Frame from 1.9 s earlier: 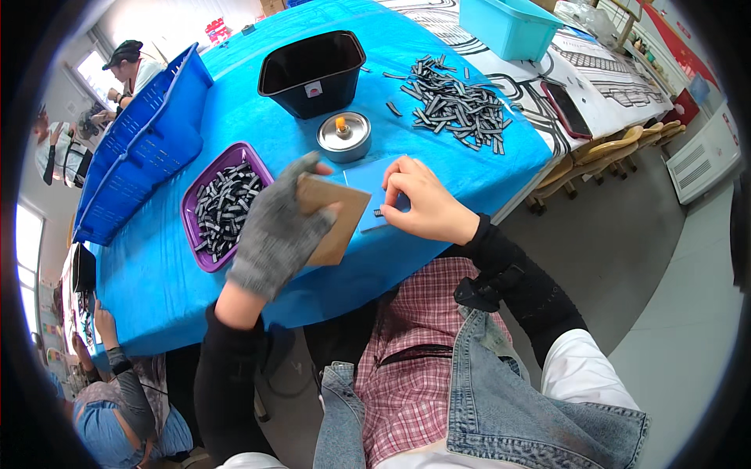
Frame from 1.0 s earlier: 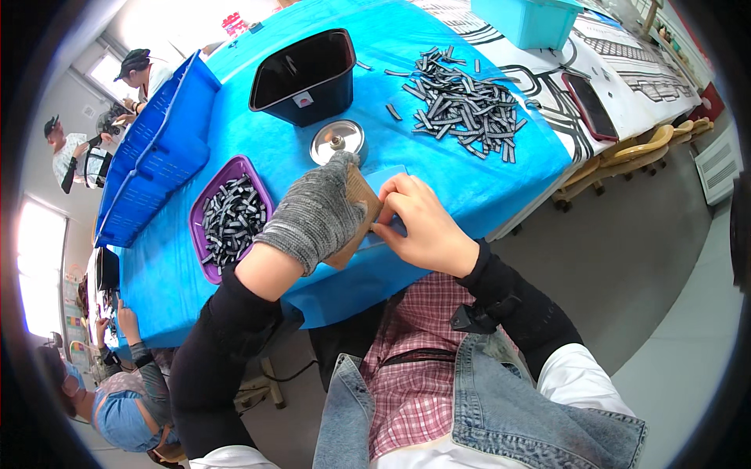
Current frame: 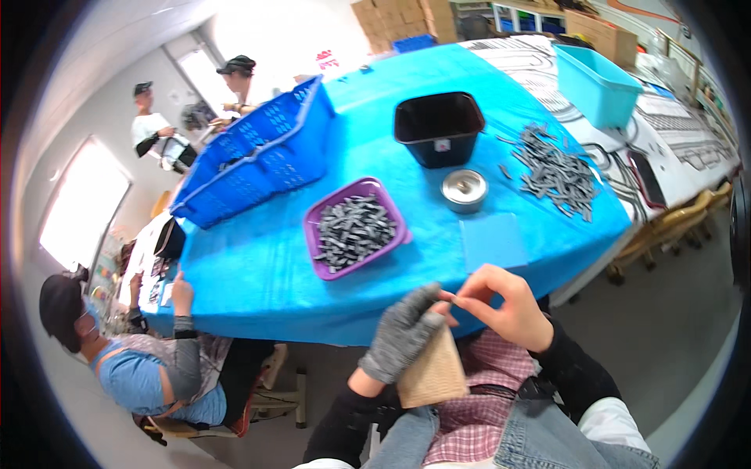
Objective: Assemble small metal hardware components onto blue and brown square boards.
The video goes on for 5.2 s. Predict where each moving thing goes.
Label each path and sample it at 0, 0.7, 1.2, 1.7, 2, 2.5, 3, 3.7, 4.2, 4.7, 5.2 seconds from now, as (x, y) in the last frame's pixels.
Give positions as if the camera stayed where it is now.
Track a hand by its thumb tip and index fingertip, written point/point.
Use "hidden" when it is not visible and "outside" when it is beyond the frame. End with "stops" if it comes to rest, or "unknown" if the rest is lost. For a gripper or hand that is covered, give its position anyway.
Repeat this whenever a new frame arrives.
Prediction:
square tile with blue face and brown back: (431, 367) (433, 368) (329, 300) (363, 348) (372, 376) (382, 375) (383, 373) (379, 375) (381, 377) (416, 391) (426, 389)
small black and gray label piece: (447, 297) (448, 312) hidden hidden hidden hidden hidden hidden hidden hidden hidden
small black and gray label piece: hidden hidden hidden hidden hidden (588, 170) (583, 171) (573, 193) (587, 188) (457, 331) (453, 323)
left hand: (442, 304)/(444, 291) (445, 319)/(439, 302) (320, 248)/(344, 240) (372, 278)/(402, 278) (391, 310)/(420, 312) (403, 308)/(428, 308) (403, 308)/(426, 303) (400, 311)/(422, 307) (404, 313)/(425, 311) (443, 328)/(449, 318) (439, 324)/(439, 316)
right hand: (461, 300)/(465, 295) (460, 312)/(462, 306) (491, 287)/(489, 279) (577, 202)/(581, 194) (573, 192)/(581, 194) (593, 176)/(589, 170) (587, 174)/(588, 174) (574, 192)/(574, 194) (590, 190)/(587, 192) (467, 334)/(469, 327) (464, 330)/(458, 311)

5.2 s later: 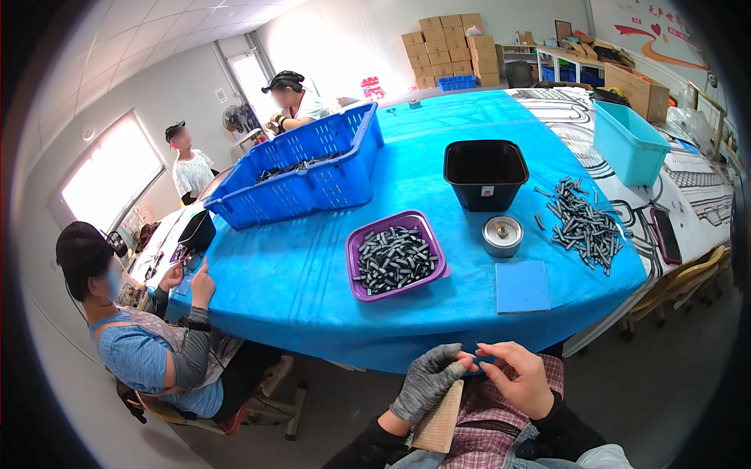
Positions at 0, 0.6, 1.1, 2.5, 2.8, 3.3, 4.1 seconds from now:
square tile with blue face and brown back: (439, 417) (442, 417) hidden (362, 384) (384, 402) (202, 245) (373, 399)
small black and gray label piece: (475, 359) (476, 361) (475, 362) (468, 354) (432, 351) stops
right hand: (485, 365)/(483, 347) (482, 366)/(484, 358) (482, 366)/(483, 362) (473, 357)/(477, 355) (438, 357)/(442, 352) stops

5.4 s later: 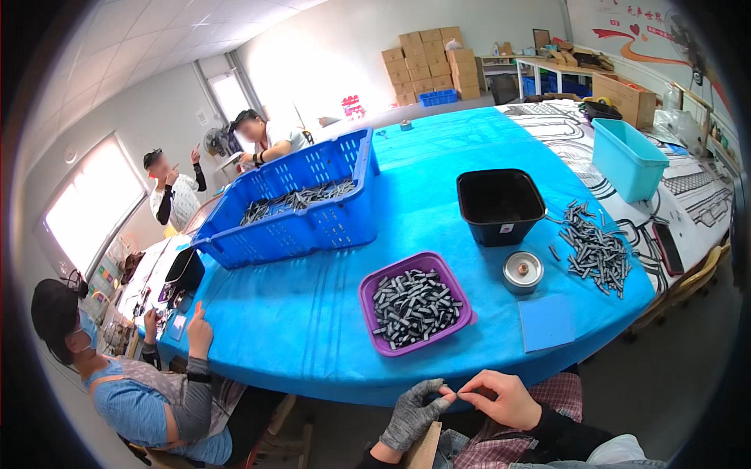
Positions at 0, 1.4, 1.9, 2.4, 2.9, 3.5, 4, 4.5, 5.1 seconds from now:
square tile with blue face and brown back: (424, 448) (427, 447) (428, 443) (433, 435) (427, 434) (434, 435) (433, 451) stops

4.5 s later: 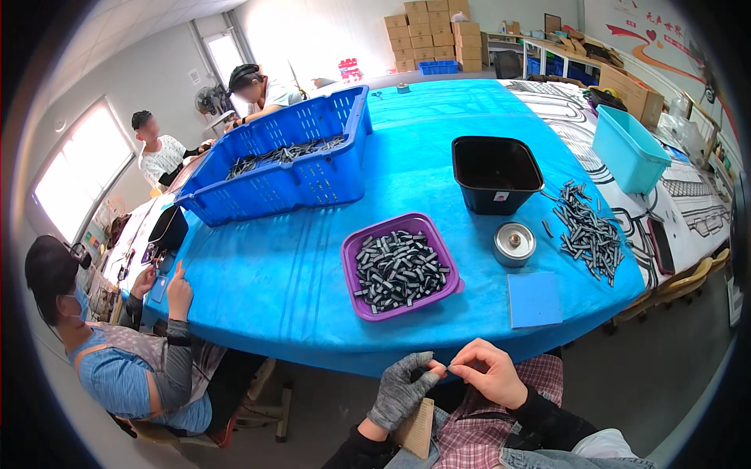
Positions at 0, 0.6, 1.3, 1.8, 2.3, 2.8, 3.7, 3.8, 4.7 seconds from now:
square tile with blue face and brown back: (414, 427) (413, 427) (413, 426) (414, 426) (414, 427) (375, 430) hidden hidden (400, 434)
left hand: (437, 370)/(435, 361) (440, 371)/(437, 363) (437, 369)/(435, 362) (437, 368)/(435, 359) (437, 372)/(435, 362) (394, 356)/(417, 357) outside outside (375, 342)/(409, 321)

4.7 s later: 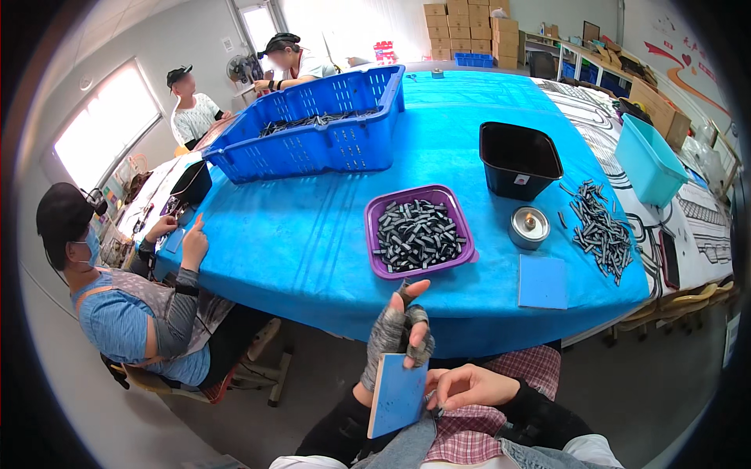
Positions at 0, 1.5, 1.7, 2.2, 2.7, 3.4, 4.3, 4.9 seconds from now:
square tile with blue face and brown back: (398, 394) (458, 390) (456, 388) (456, 384) (458, 383) (458, 381) stops
small black and gray label piece: hidden (464, 386) (462, 384) (463, 381) (462, 379) (462, 377) (463, 372) (463, 369)
left hand: (387, 297)/(422, 281) (460, 388)/(457, 377) (460, 386)/(456, 376) (458, 381)/(455, 373) (456, 381)/(456, 368) (457, 381)/(456, 369) (455, 373)/(454, 360) (456, 372)/(454, 362)
right hand: (442, 403)/(440, 405) (471, 385)/(474, 381) (469, 384)/(472, 380) (469, 380)/(471, 376) (469, 379)/(471, 375) (469, 377)/(471, 373) (470, 374)/(471, 368) (472, 372)/(475, 366)

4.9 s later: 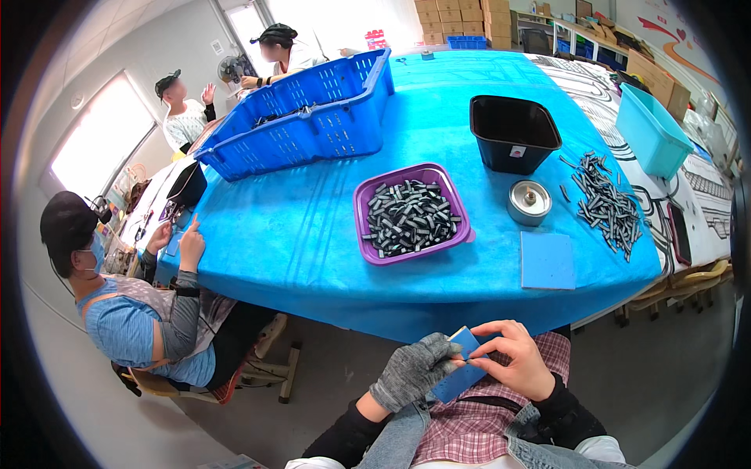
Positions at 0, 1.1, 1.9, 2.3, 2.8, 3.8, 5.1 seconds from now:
square tile with blue face and brown back: (459, 367) (447, 360) (436, 353) (436, 307) (516, 252) (497, 294) (363, 206)
small black and gray label piece: (466, 360) (531, 194) (529, 193) (531, 203) (522, 275) (538, 278) hidden
left hand: (459, 364)/(457, 353) (440, 342)/(423, 304) (428, 339)/(426, 322) (432, 304)/(406, 258) (518, 240)/(532, 195) (495, 275)/(496, 263) (359, 187)/(356, 184)
right hand: (476, 363)/(479, 356) (541, 197)/(546, 197) (539, 196)/(545, 196) (540, 210)/(545, 210) (530, 278)/(537, 279) (547, 287)/(551, 282) (603, 235)/(609, 222)

